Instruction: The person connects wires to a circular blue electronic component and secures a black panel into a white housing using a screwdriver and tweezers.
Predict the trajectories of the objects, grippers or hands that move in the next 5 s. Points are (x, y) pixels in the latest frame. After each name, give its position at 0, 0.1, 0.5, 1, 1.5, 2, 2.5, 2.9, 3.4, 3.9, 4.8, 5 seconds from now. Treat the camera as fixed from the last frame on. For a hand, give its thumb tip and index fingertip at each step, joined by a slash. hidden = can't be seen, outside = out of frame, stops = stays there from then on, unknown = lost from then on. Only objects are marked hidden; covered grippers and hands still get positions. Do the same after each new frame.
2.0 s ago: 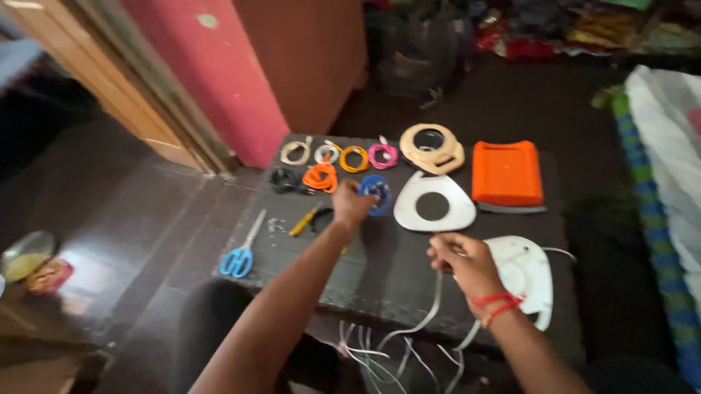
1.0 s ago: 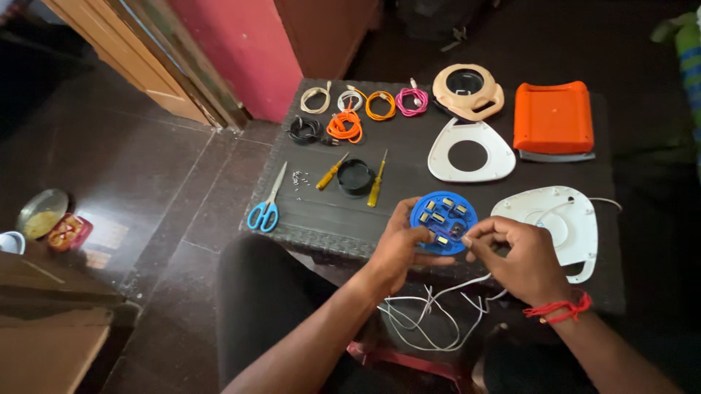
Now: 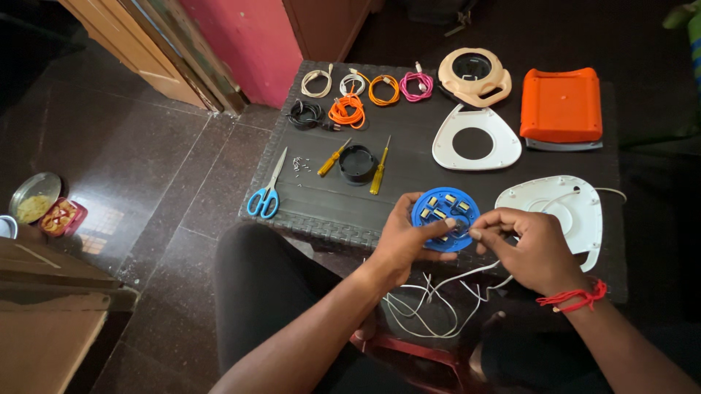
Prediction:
round blue socket plate: (445, 219) (445, 219) (444, 219) (441, 216) (429, 211) (431, 211) (435, 215) (436, 217) (439, 217) (437, 218) (433, 216) (428, 215)
left hand: (452, 221)/(433, 201) (452, 221)/(433, 201) (449, 222)/(433, 201) (446, 223)/(429, 203) (439, 216)/(418, 202) (442, 218)/(419, 205) (446, 223)/(425, 208) (447, 224)/(427, 207) (450, 225)/(428, 208) (448, 225)/(427, 209) (441, 216)/(424, 207) (436, 213)/(418, 204)
right hand: (475, 235)/(472, 232) (475, 235)/(472, 233) (476, 236)/(472, 233) (472, 236)/(470, 234) (460, 238)/(460, 229) (457, 237)/(452, 227) (459, 228)/(459, 221) (467, 228)/(466, 219) (463, 227)/(465, 223) (465, 231)/(464, 227) (463, 233)/(461, 223) (463, 236)/(459, 224)

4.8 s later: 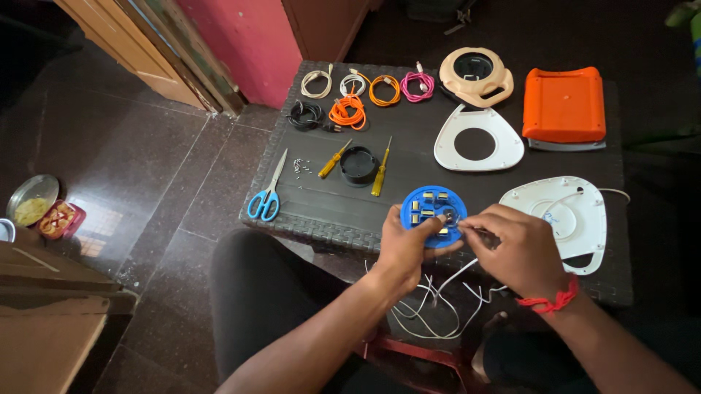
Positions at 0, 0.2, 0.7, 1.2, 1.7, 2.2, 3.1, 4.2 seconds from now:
left hand: (442, 216)/(424, 207) (437, 212)/(418, 204) (441, 222)/(421, 202) (451, 226)/(427, 204) (449, 227)/(428, 203) (459, 229)/(427, 198) (458, 229)/(426, 199) (449, 227)/(432, 203)

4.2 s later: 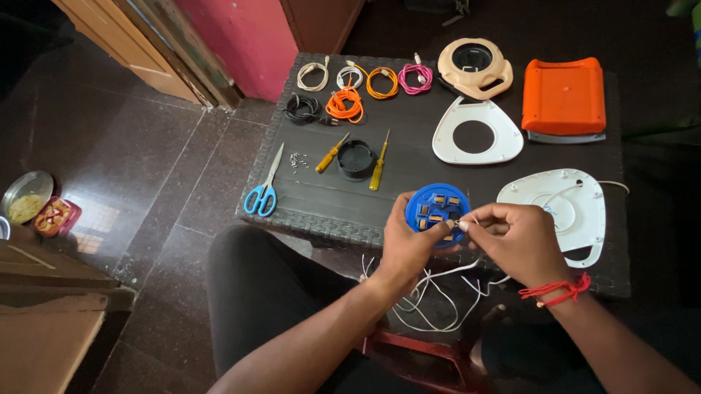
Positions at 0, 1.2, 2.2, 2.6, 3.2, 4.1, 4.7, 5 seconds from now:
left hand: (449, 222)/(431, 198) (441, 214)/(430, 203) (437, 205)/(426, 196) (440, 208)/(425, 197) (441, 208)/(425, 198) (443, 213)/(426, 197) stops

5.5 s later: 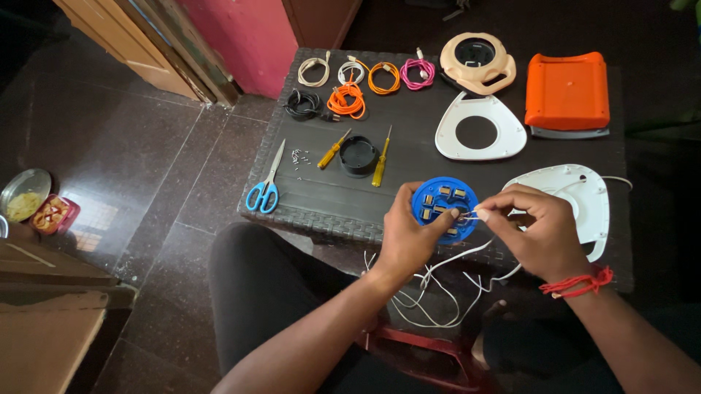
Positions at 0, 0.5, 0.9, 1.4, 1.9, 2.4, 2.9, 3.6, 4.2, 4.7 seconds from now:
round blue socket plate: (445, 209) (445, 209) (448, 213) (446, 215) (446, 214) (448, 216) (450, 213) (454, 201) (376, 179) (322, 167)
long white cable: (432, 276) (432, 278) (436, 280) (436, 282) (441, 280) (439, 279) (437, 275) (440, 273) (388, 257) (346, 253)
left hand: (456, 211)/(432, 191) (456, 211)/(434, 191) (458, 219)/(435, 194) (456, 219)/(434, 194) (456, 218)/(439, 195) (458, 221)/(441, 198) (461, 219)/(445, 196) (451, 205)/(444, 184) (372, 176)/(364, 171) (310, 176)/(322, 161)
right hand: (482, 213)/(480, 212) (482, 214)/(482, 213) (471, 224)/(472, 219) (468, 232)/(467, 225) (468, 229)/(472, 225) (474, 230)/(477, 225) (481, 228)/(484, 226) (489, 203)/(485, 200) (517, 192)/(516, 185) (396, 167)/(398, 143)

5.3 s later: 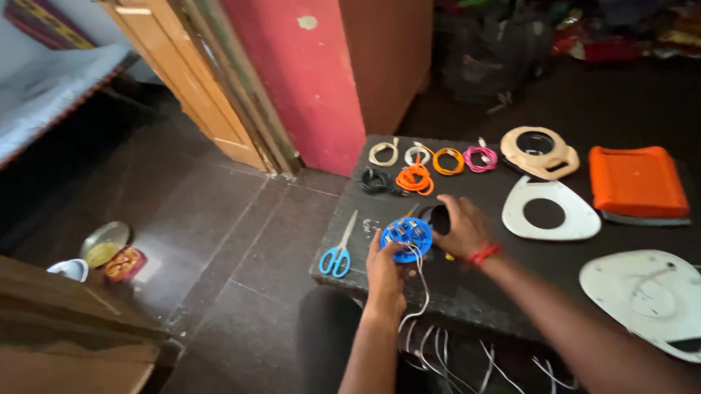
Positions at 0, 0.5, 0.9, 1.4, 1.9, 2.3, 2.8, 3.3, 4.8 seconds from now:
round blue socket plate: (406, 240) (505, 277) (499, 280) (482, 269) (530, 276) (537, 291) (532, 284) (529, 279) (524, 286)
round black plastic cover: (437, 219) (489, 261) (545, 306) (537, 303) (592, 257) (574, 274) (576, 278) (573, 279) (580, 287)
long white cable: (410, 324) (494, 349) (510, 370) (506, 369) (502, 350) (503, 356) (506, 354) (504, 354) (500, 364)
left hand: (399, 244)/(382, 227) (499, 279)/(488, 256) (501, 287)/(479, 266) (484, 274)/(472, 259) (520, 274)/(509, 252) (527, 285)/(517, 255) (531, 277)/(522, 256) (533, 288)/(520, 247) (514, 270)/(521, 281)
right hand: (426, 230)/(440, 195) (609, 264)/(599, 250) (558, 276)/(544, 260) (571, 308)/(538, 307) (610, 285)/(588, 266) (580, 294)/(587, 294) (556, 297)/(580, 265) (557, 307)/(573, 247) (553, 326)/(569, 249)

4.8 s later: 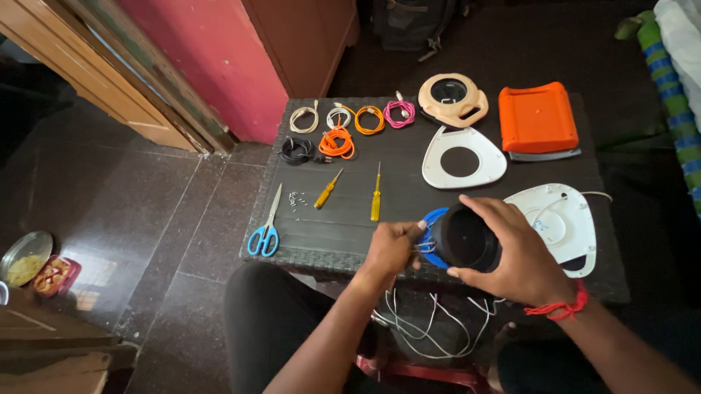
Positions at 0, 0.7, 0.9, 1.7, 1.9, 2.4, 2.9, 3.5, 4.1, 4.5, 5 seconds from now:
round blue socket plate: (436, 238) (432, 242) (430, 241) (429, 247) (429, 247) (428, 246) (429, 236) (444, 229) (460, 232) (462, 229) (462, 225)
round black plastic cover: (464, 236) (460, 238) (458, 239) (455, 243) (456, 243) (456, 244) (459, 240) (474, 243) (490, 235) (489, 231) (492, 226)
left hand: (425, 224)/(434, 233) (424, 221)/(423, 242) (423, 219)/(421, 240) (427, 221)/(431, 234) (426, 221)/(430, 240) (424, 221)/(432, 241) (443, 239)/(438, 219) (459, 253)/(447, 207) (447, 235)/(450, 213) (442, 234)/(446, 225) (449, 236)/(443, 208)
right hand: (453, 275)/(463, 197) (448, 279)/(456, 200) (450, 280)/(454, 201) (451, 284)/(445, 206) (451, 282)/(446, 206) (447, 290)/(445, 208) (443, 284)/(454, 199) (471, 244)/(465, 239) (496, 223)/(481, 223) (500, 216)/(479, 219) (497, 213)/(481, 215)

